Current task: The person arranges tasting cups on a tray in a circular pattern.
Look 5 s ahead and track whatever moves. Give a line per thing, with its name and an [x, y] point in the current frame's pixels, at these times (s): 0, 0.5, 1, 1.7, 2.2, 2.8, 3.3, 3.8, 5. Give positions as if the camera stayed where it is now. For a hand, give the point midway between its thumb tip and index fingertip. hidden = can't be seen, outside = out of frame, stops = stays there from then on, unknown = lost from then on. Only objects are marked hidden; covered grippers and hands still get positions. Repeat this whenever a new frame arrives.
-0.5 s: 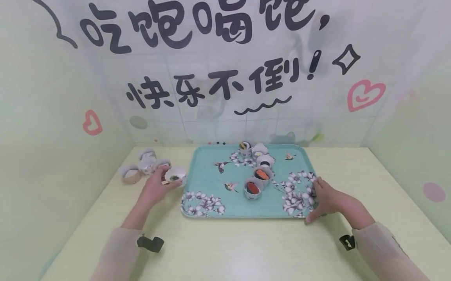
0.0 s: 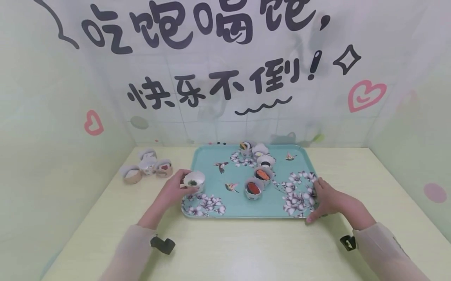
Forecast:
white cup with green-topped sushi: [195, 182] [208, 188] [219, 189] [232, 188] stops
left hand: [188, 180] [202, 187] [212, 187] [227, 186] [229, 186] [217, 180] [194, 174] [170, 172] [122, 170]

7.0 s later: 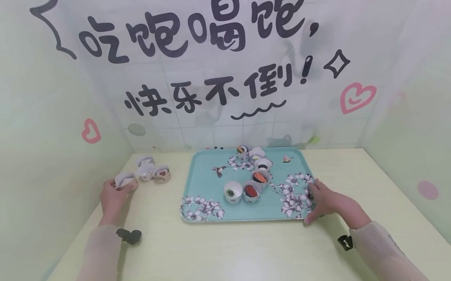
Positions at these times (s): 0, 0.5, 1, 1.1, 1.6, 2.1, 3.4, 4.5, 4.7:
pink cup with white sushi: [126, 183] [123, 175] [129, 168] [133, 167] [151, 163] [173, 165] [210, 175] [219, 182] [219, 181]
left hand: [119, 181] [116, 175] [123, 168] [125, 167] [143, 163] [164, 164] [202, 174] [211, 181] [211, 182]

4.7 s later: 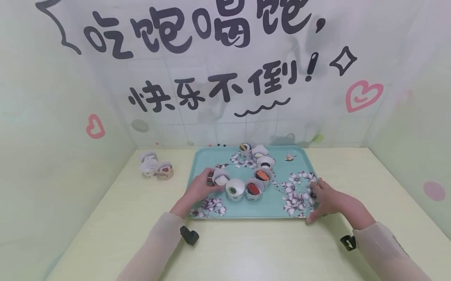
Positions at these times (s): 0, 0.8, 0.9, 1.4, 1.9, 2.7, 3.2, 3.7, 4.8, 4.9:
pink cup with red-centered sushi: [165, 171] [165, 171] [165, 171] [165, 171] [165, 171] [164, 171] [164, 171] [164, 170] [177, 164] [181, 163]
left hand: [214, 179] [204, 175] [201, 174] [189, 171] [176, 172] [154, 171] [154, 172] [160, 170] [170, 161] [173, 160]

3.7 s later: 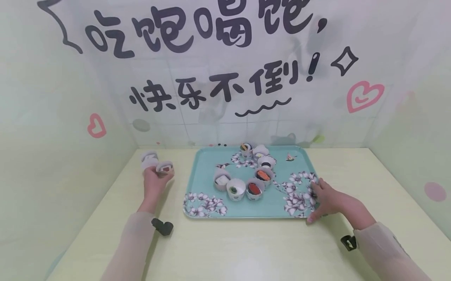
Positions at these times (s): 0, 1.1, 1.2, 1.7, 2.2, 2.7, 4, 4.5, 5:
pink cup with red-centered sushi: [165, 169] [178, 163] [181, 163] [202, 161] [214, 165] [219, 166] stops
left hand: [160, 170] [171, 161] [174, 160] [195, 158] [207, 162] [210, 164] [194, 157] [176, 151] [157, 148]

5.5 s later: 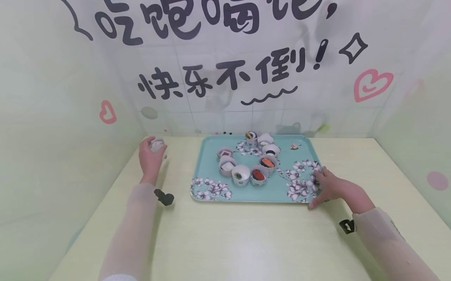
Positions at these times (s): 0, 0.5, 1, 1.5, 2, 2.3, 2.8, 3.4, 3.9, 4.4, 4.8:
white patterned tasting cup: [157, 148] [156, 150] [157, 150] [161, 151] [168, 147] [174, 144] [187, 139] [205, 135] [222, 136] [230, 141] [229, 143]
left hand: [153, 141] [150, 147] [152, 152] [155, 151] [161, 147] [167, 144] [179, 139] [198, 134] [215, 136] [223, 140] [221, 142]

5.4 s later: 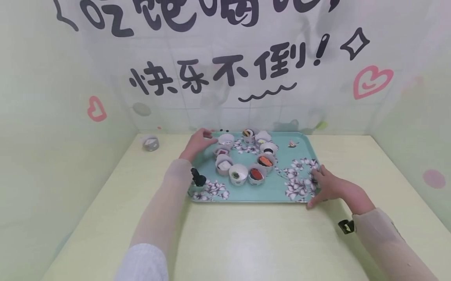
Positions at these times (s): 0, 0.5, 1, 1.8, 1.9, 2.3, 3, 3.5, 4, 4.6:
pale pink cup with rice sushi: [151, 144] [151, 144] [151, 144] [151, 144] [151, 144] [151, 142] [155, 140] [179, 125] [214, 120] [237, 124]
left hand: [208, 136] [192, 132] [169, 128] [144, 132] [144, 133] [142, 139] [148, 137] [171, 123] [207, 117] [231, 122]

